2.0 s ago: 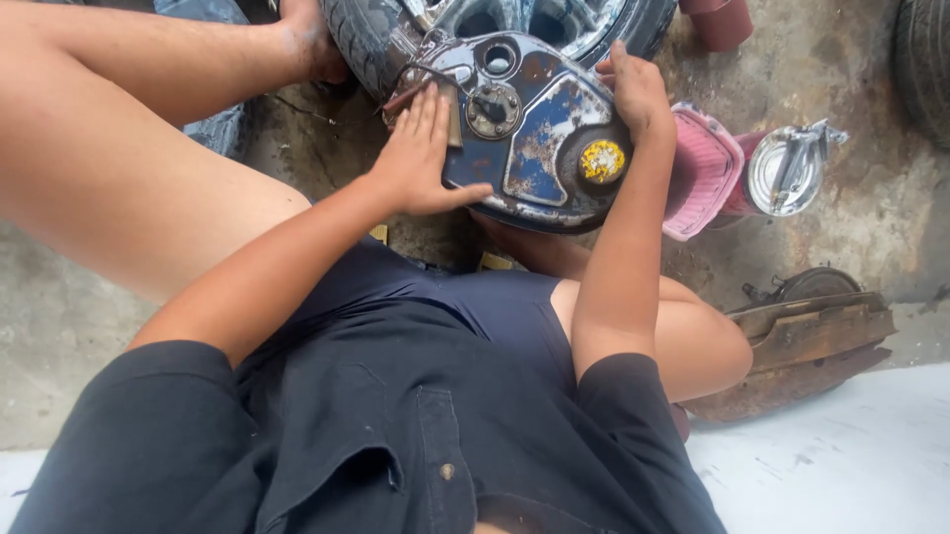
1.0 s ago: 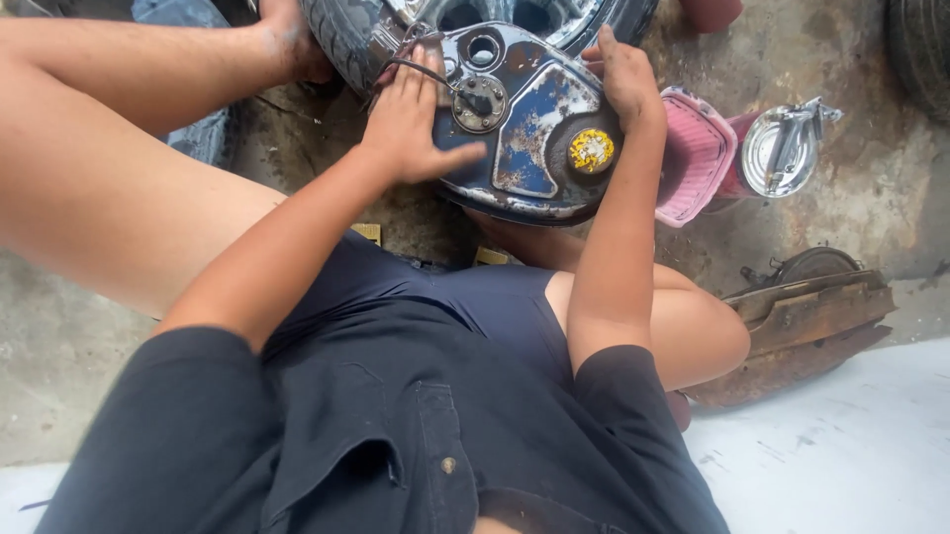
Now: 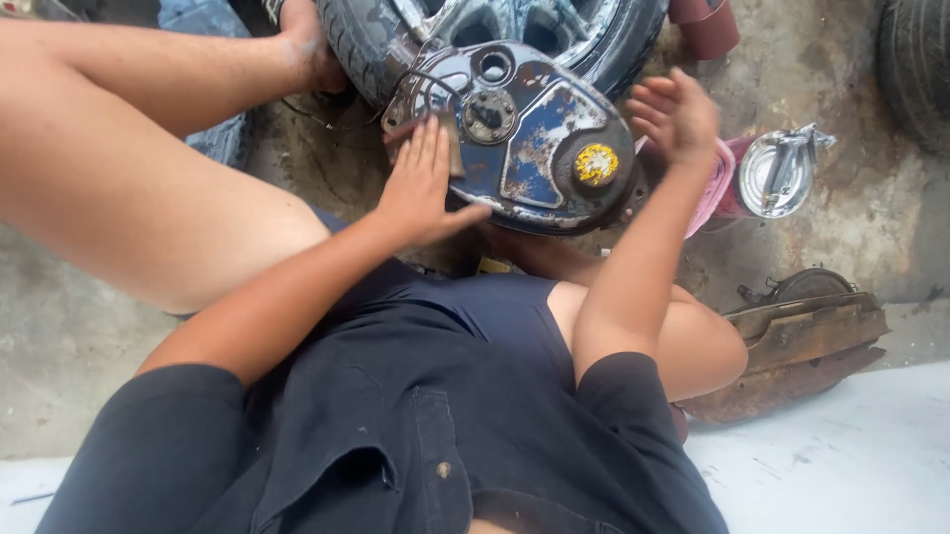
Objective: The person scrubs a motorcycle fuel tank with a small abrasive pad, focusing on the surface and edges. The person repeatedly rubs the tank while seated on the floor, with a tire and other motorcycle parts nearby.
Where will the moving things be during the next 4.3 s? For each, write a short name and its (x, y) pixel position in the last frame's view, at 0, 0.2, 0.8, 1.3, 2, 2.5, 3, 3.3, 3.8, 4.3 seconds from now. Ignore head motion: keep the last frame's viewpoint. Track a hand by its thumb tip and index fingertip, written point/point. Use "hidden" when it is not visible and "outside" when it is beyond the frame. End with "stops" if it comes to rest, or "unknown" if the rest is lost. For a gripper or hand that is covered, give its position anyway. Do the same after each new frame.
reddish-brown sandpaper piece: (426, 138) (429, 102) (440, 117) (443, 70) (450, 78) (444, 64) (435, 107) (444, 71) (430, 124) (441, 145)
left hand: (493, 204)/(447, 121) (498, 166)/(445, 86) (500, 186)/(465, 98) (503, 132)/(454, 58) (499, 154)/(467, 67) (504, 136)/(465, 51) (493, 181)/(456, 92) (495, 160)/(469, 74) (490, 204)/(454, 113) (435, 172)/(451, 159)
right hand: (678, 73)/(652, 85) (692, 171)/(672, 163) (678, 64)/(675, 95) (581, 30)/(554, 56) (594, 29)/(563, 53) (594, 27)/(562, 52) (595, 27)/(563, 51) (593, 26)/(562, 53) (593, 25)/(562, 52) (585, 35)/(563, 43)

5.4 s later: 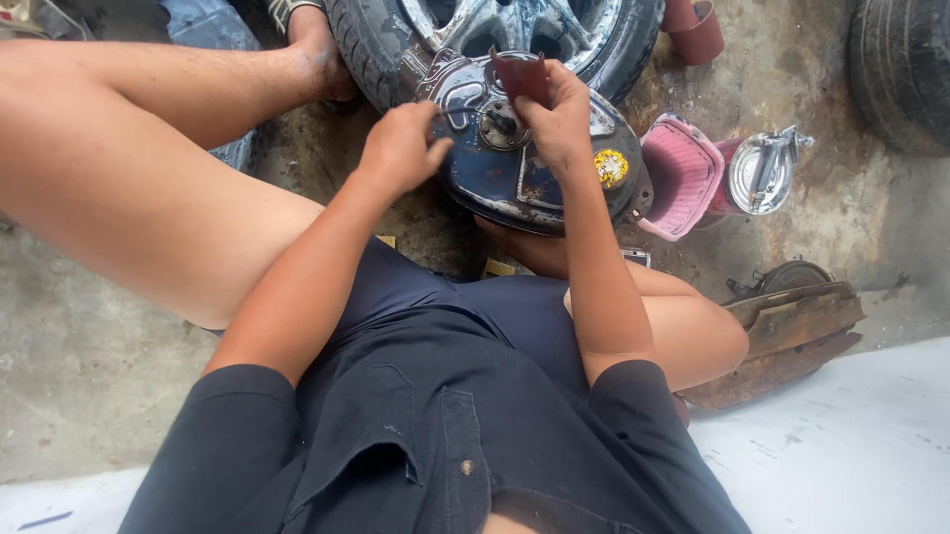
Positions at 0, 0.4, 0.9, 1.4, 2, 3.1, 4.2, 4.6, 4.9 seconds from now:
reddish-brown sandpaper piece: (521, 79) (459, 101) (459, 82) (459, 86) (456, 91) (452, 85) (449, 102) (443, 103) (450, 90)
left hand: (453, 146)/(436, 130) (475, 186)/(463, 175) (477, 191)/(461, 162) (451, 147)/(429, 173) (460, 151)/(398, 106) stops
right hand: (517, 102)/(510, 78) (481, 114)/(452, 117) (457, 111)/(441, 96) (447, 107)/(444, 102) (448, 104)/(448, 90) (461, 91)/(446, 95) (445, 107)/(442, 98) (445, 108)/(439, 104) (448, 97)/(448, 91)

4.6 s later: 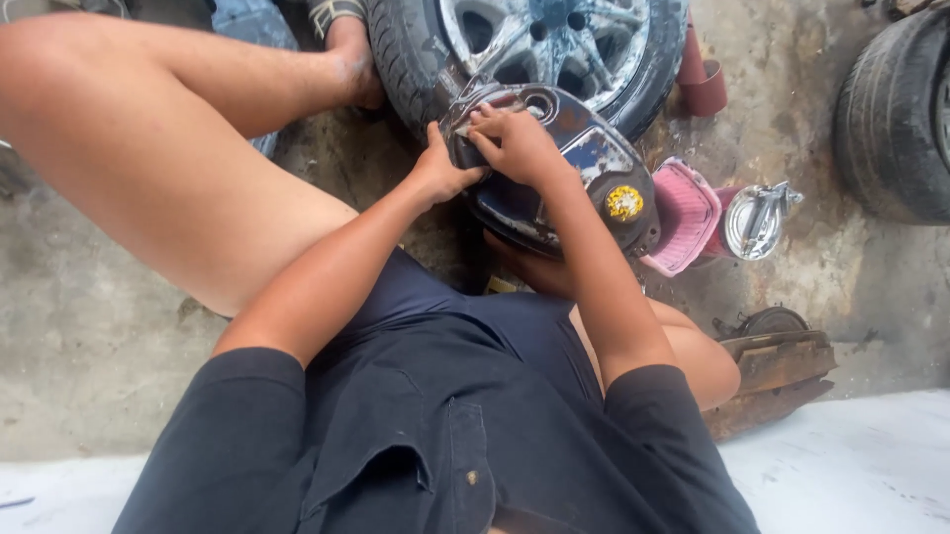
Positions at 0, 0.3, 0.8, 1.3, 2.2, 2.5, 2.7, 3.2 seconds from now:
reddish-brown sandpaper piece: (475, 126) (484, 114) (489, 110) (479, 122) (521, 94) (582, 110) (589, 127) (591, 128)
left hand: (488, 168)/(426, 118) (488, 167)/(430, 120) (487, 169)/(423, 120) (487, 169)/(429, 120) (487, 170)/(439, 111) (492, 164)/(487, 121) (497, 150)/(497, 114) (497, 149)/(509, 115)
right hand: (477, 131)/(470, 126) (481, 121)/(481, 115) (475, 125)/(493, 146) (476, 131)/(472, 127) (504, 96)/(507, 114) (621, 90)/(606, 127) (631, 107)/(617, 134) (633, 113)/(620, 108)

